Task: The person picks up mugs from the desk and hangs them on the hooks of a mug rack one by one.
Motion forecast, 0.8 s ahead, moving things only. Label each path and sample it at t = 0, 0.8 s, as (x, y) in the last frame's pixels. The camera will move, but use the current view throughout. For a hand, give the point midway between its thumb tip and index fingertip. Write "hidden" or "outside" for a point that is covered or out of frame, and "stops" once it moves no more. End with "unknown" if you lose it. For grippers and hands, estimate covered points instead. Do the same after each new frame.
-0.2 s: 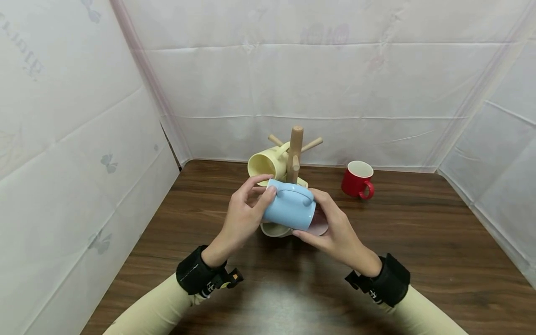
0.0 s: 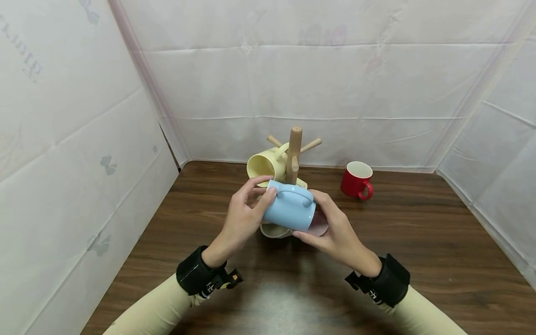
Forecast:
light blue mug: (290, 207) (295, 194)
right hand: (294, 215) (306, 197)

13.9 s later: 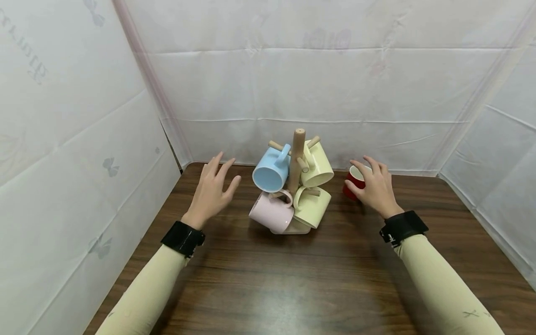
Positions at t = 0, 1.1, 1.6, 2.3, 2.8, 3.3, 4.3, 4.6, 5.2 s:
red mug: (354, 183) (354, 183) (357, 186) (357, 186) (360, 187) (364, 186) (370, 183) (370, 183) (364, 185)
left hand: (229, 170) (229, 179) (230, 181) (231, 185) (232, 184) (234, 182) (242, 188) (244, 190) (255, 197)
right hand: (344, 172) (343, 173) (345, 172) (345, 173) (349, 174) (355, 172) (367, 173) (370, 174) (370, 179)

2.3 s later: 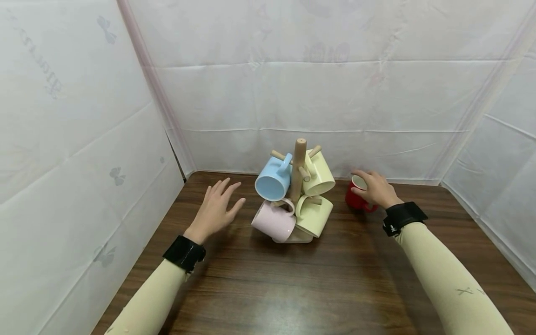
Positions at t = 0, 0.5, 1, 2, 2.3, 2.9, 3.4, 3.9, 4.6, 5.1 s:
red mug: (358, 194) (362, 195) (366, 193) (371, 191) (371, 190) (364, 193) (351, 199) (333, 207) (314, 213) (312, 215)
left hand: (234, 193) (235, 192) (237, 189) (245, 196) (246, 197) (258, 205) (267, 211) (286, 222) (293, 226) (294, 226)
right hand: (347, 181) (351, 182) (357, 180) (368, 181) (371, 182) (371, 187) (360, 193) (341, 200) (324, 204) (320, 205)

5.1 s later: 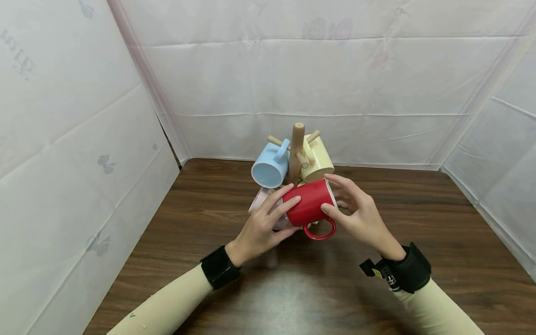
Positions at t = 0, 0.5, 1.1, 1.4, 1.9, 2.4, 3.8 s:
red mug: (310, 205) (311, 207) (309, 200) (310, 197) (310, 192) (309, 189) (306, 186)
left hand: (291, 216) (293, 216) (286, 206) (287, 202) (284, 194) (284, 189) (281, 183)
right hand: (319, 194) (316, 195) (323, 198) (323, 195) (322, 183) (320, 173) (315, 159)

